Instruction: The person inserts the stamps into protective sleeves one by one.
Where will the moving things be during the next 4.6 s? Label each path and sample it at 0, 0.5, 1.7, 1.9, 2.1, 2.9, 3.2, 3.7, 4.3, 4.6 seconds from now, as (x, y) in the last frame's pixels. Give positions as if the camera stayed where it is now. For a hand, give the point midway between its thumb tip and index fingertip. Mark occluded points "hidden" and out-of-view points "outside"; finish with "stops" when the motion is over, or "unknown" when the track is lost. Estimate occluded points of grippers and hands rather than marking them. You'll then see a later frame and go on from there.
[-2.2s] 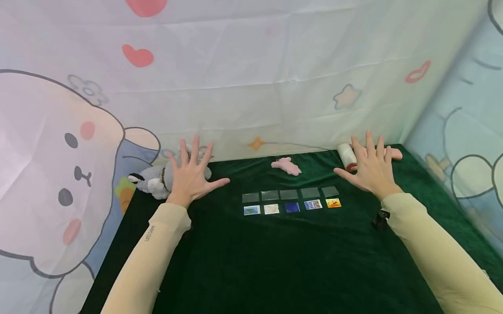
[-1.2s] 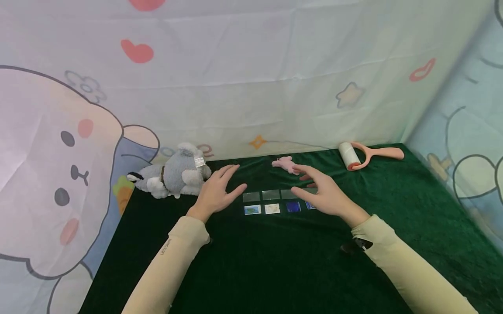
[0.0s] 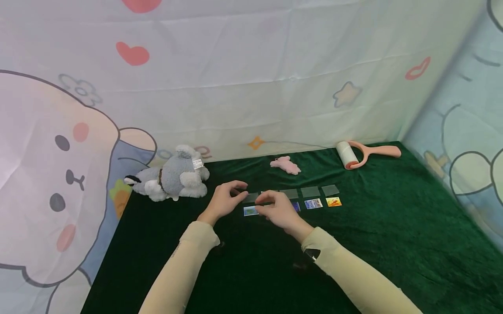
light blue picture stamp: (251, 211) (251, 211) (250, 211) (249, 212) (249, 212) (259, 208) (266, 201) (273, 194) stops
clear protective sleeve: (251, 198) (251, 198) (251, 198) (251, 198) (252, 198) (251, 197) (251, 197) (250, 192) (248, 187) (251, 188)
right hand: (254, 201) (251, 203) (251, 207) (250, 208) (250, 208) (260, 203) (267, 198) (273, 191) stops

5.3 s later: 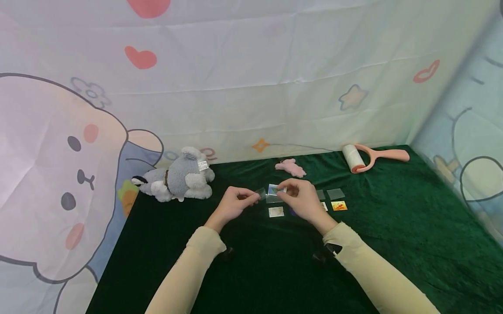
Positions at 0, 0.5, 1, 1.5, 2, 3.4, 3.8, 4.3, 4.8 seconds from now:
light blue picture stamp: (273, 189) (271, 192) (271, 195) (270, 197) stops

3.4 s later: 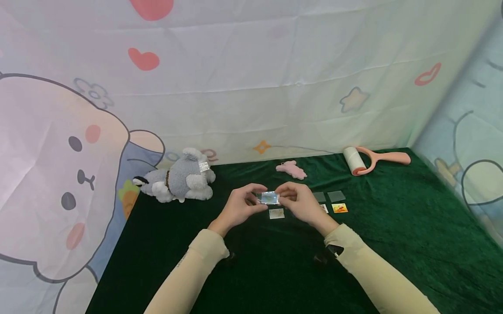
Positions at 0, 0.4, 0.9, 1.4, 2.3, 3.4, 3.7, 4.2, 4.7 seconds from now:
light blue picture stamp: (270, 198) (269, 198) (268, 200) (268, 200) (269, 205) (260, 204) (257, 205) stops
clear protective sleeve: (267, 198) (267, 198) (267, 200) (268, 200) (268, 205) (260, 204) (257, 205) stops
left hand: (264, 196) (265, 197) (266, 198) (267, 199) (265, 199) (255, 198) (253, 201) stops

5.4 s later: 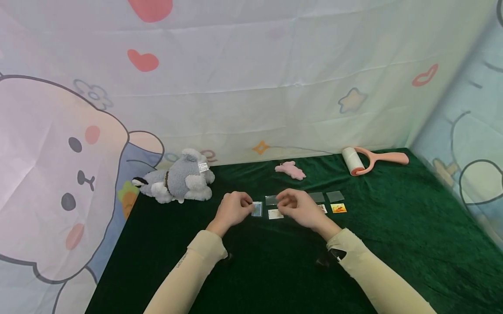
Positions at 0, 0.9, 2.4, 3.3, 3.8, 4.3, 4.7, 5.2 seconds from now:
cream white stamp: (275, 214) (275, 214) (274, 216) (285, 207) (286, 204) (288, 205) (288, 204) (288, 201)
left hand: (252, 201) (259, 193) (263, 193) (270, 192) (270, 194) (269, 195) (268, 191) (265, 187)
right hand: (275, 201) (272, 205) (271, 210) (283, 202) (284, 200) (286, 199) (285, 197) (287, 196)

